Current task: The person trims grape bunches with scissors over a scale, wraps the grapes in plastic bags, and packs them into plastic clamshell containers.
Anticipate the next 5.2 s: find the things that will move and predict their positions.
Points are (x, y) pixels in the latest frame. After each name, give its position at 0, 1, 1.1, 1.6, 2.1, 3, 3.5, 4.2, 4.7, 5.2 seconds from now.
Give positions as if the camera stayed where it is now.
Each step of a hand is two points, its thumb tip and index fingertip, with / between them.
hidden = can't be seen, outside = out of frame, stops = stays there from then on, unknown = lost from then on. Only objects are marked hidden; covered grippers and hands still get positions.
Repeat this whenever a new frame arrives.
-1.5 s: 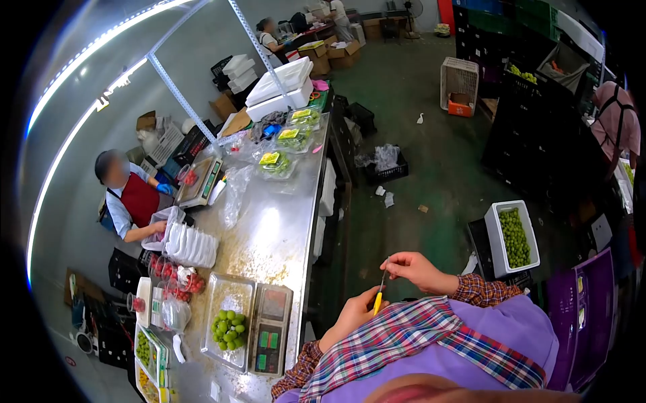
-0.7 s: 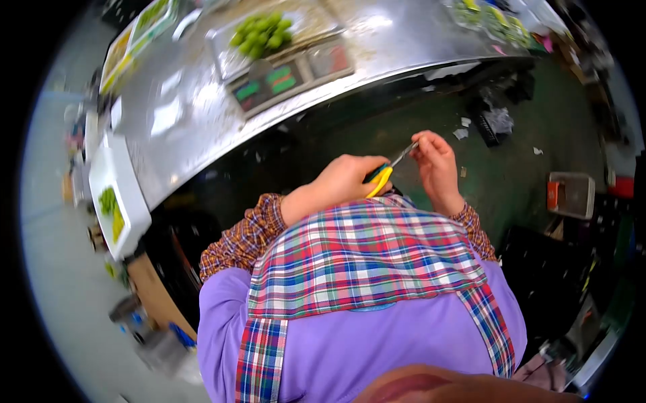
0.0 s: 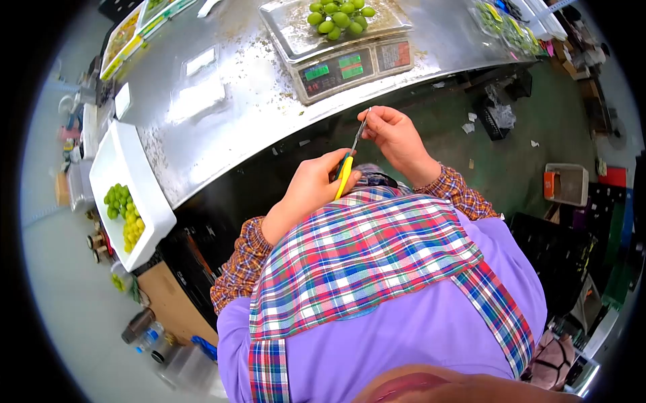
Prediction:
yellow and teal scissors: (349, 161) (313, 81) (313, 75) (300, 80) (292, 88) (323, 111) (326, 108) (328, 110) (303, 134) (303, 112)
bunch of green grapes: (340, 16) (340, 16) (340, 16) (358, 62) (355, 68) (354, 63) stops
loose green grapes: hidden hidden hidden (326, 46) (324, 52) (291, 59) (284, 36) (306, 56) outside (422, 23)
left hand: (359, 176)/(351, 154) (315, 90)/(301, 85) (313, 80)/(298, 79) (295, 85)/(278, 90) (290, 97)/(276, 96) (330, 122)/(317, 114) (327, 118)/(314, 115) (332, 115)/(318, 117) (309, 139)/(297, 127) (310, 122)/(298, 98)
right hand: (371, 114)/(361, 113) (418, 9)/(406, 7) outside (336, 36)/(314, 48) (333, 42)/(314, 50) (302, 53)/(283, 57) (273, 36)/(274, 44) (317, 68)/(310, 65) outside (402, 7)/(411, 21)

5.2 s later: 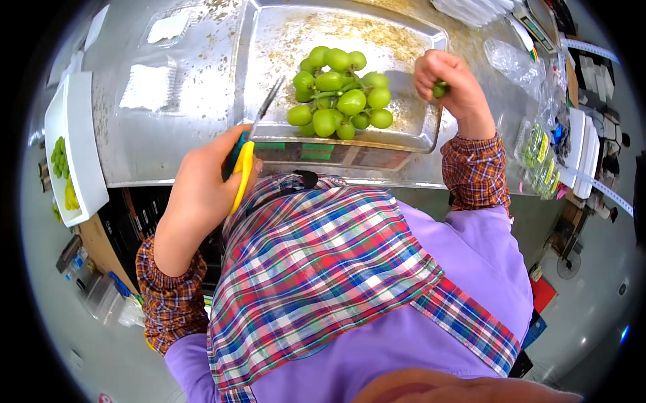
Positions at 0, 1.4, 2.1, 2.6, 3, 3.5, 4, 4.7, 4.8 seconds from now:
yellow and teal scissors: (248, 147) (246, 143) (251, 139) (252, 134) (272, 125) (279, 118) (233, 134) (211, 130) (215, 121)
bunch of green grapes: (339, 93) (350, 76) (341, 33) (340, 15) (352, 13) (349, 12) outside stops
loose green grapes: (440, 89) (411, 73) (396, 22) outside (399, 3) (412, 10) (464, 49) (399, 125) (393, 129)
left hand: (252, 164)/(249, 126) (266, 165)/(265, 132) (265, 162)/(261, 137) (262, 157)/(258, 134) (281, 152)/(270, 126) (302, 149)/(285, 121) (242, 153)/(237, 134) (222, 134)/(210, 126) (225, 124)/(215, 115)
right hand: (430, 58)/(429, 78) (391, 79)/(392, 64) (374, 52)/(364, 44) (364, 5)/(369, 5) (382, 6)/(377, 1) (394, 14)/(389, 5) (467, 16)/(450, 21) (409, 94)/(396, 110) (400, 106)/(390, 113)

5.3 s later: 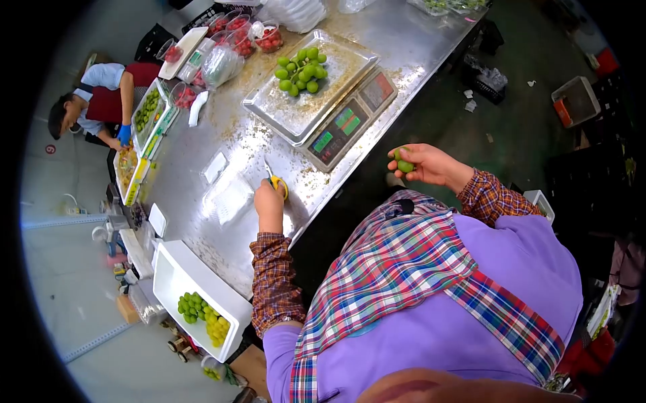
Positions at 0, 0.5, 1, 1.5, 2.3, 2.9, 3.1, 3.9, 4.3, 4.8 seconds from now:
yellow and teal scissors: (276, 181) (193, 210) stops
loose green grapes: (403, 161) (399, 161) (415, 169) (446, 160) hidden hidden hidden hidden hidden hidden
clear clamshell with green-yellow label: (226, 187) (226, 187) (226, 187) (226, 187) (226, 187) (226, 187) (226, 187) (226, 187) (226, 187) (144, 207)
left hand: (281, 185)/(269, 187) (352, 179)/(343, 162) (413, 175)/(419, 151) (422, 144)/(427, 133) (372, 103)/(369, 100) (352, 105)/(328, 96) (316, 138)/(292, 130) (240, 262)/(237, 261) (182, 241)/(174, 236) (167, 216)/(167, 211)
right hand: (401, 150)/(390, 155) (396, 163)/(386, 153) (417, 156)/(410, 160) (455, 156)/(449, 153) (414, 96)/(411, 97) (329, 106)/(324, 127) (291, 145)/(286, 171) (238, 263)/(245, 269) (195, 239)/(198, 244) (191, 212)/(192, 215)

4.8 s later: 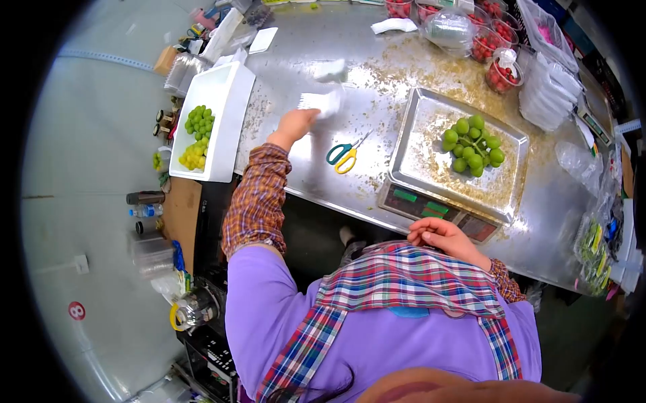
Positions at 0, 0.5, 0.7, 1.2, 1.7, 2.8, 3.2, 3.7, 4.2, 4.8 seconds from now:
clear clamshell with green-yellow label: (323, 91) (288, 93) (272, 102) (296, 116) (314, 109) (320, 117) (333, 122) stops
clear clamshell with blueberry label: hidden hidden hidden hidden hidden (207, 57) (207, 57) (213, 40) (196, 30) (189, 91)
left hand: (310, 121)/(315, 113) (227, 128)/(249, 109) (212, 138)/(233, 119) (228, 137)/(251, 120) (291, 143)/(297, 136) (294, 136)/(294, 124) (240, 55)/(236, 52) (244, 48)/(244, 48) (206, 51)/(216, 44) (193, 115)/(206, 95)
right hand: (424, 234)/(412, 228) (310, 184)/(305, 174) (277, 159)/(276, 150) (298, 130)/(282, 124) (475, 171)/(485, 156) (334, 167)/(299, 130) (203, 187)/(176, 179) (340, 195)/(347, 175) (303, 151)/(300, 137) (323, 161)/(320, 157)

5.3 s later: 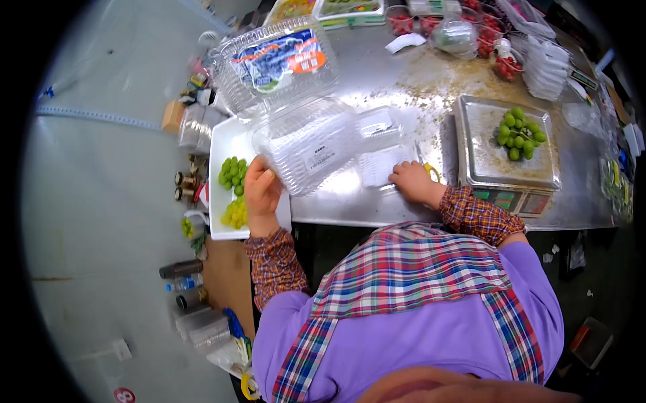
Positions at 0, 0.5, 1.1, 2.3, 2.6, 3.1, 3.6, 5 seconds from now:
clear clamshell with green-yellow label: (385, 147) (385, 147) (386, 149) (419, 158) (447, 164) (434, 168) (434, 169) (398, 191)
clear clamshell with blueberry label: (291, 105) (313, 111) (317, 112) (317, 112) (317, 112) (317, 112) (317, 112) (351, 135)
left hand: (267, 171)/(274, 153) (330, 127)/(326, 127) (375, 133)/(378, 124) (344, 150)/(372, 153) (375, 162)/(373, 145) (380, 147)/(377, 135) (380, 147)/(379, 136) (308, 171)/(322, 152)
right hand: (402, 183)/(397, 181) (405, 187)/(401, 184) (405, 193)/(400, 188) (473, 181)/(452, 162) (486, 203)/(465, 183) (457, 229)/(448, 195) (457, 228)/(449, 195) (428, 138)/(401, 137)

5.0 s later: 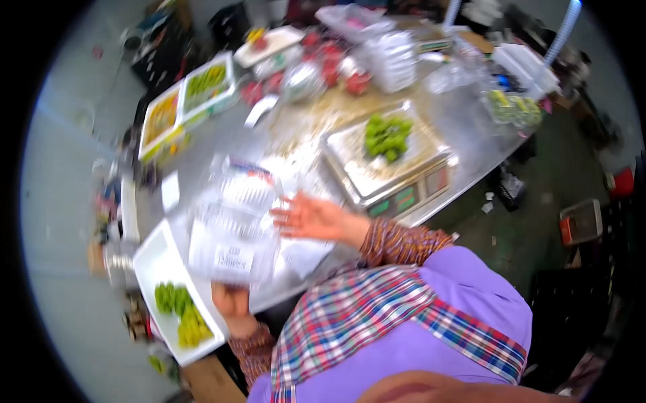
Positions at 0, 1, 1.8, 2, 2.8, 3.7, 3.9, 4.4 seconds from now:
clear clamshell with blueberry label: (238, 222) (281, 211) (279, 227) (283, 221) (285, 223) (246, 226) (183, 226) (216, 237)
left hand: (217, 270)/(222, 248) (250, 272)/(257, 257) (245, 263)/(249, 246) (258, 260)/(260, 242) (270, 270)/(268, 251) (223, 272)/(221, 254) (183, 271)/(182, 259) (232, 269)/(234, 263)
right hand: (300, 190)/(278, 202) (337, 202)/(302, 190) (342, 195)/(310, 197) (318, 216)/(291, 216) (320, 205)/(296, 214) (314, 209)/(288, 220) (309, 220)/(288, 228) (300, 239)/(287, 243)

